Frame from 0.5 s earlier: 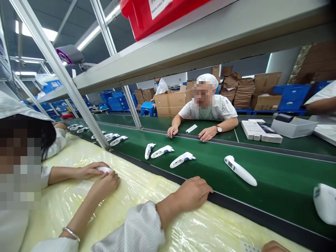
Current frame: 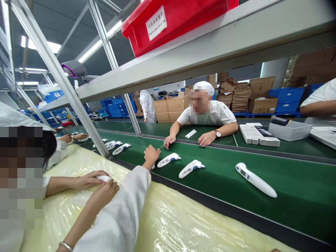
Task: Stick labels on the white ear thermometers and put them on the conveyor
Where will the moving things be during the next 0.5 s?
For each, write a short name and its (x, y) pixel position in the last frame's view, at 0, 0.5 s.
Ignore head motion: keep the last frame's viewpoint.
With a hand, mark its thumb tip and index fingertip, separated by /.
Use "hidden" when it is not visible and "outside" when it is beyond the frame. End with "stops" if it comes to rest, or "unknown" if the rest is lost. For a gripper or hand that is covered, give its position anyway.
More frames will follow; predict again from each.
white ear thermometer: (153, 162) (173, 170)
left hand: (161, 146)/(157, 144) (181, 160)/(178, 155)

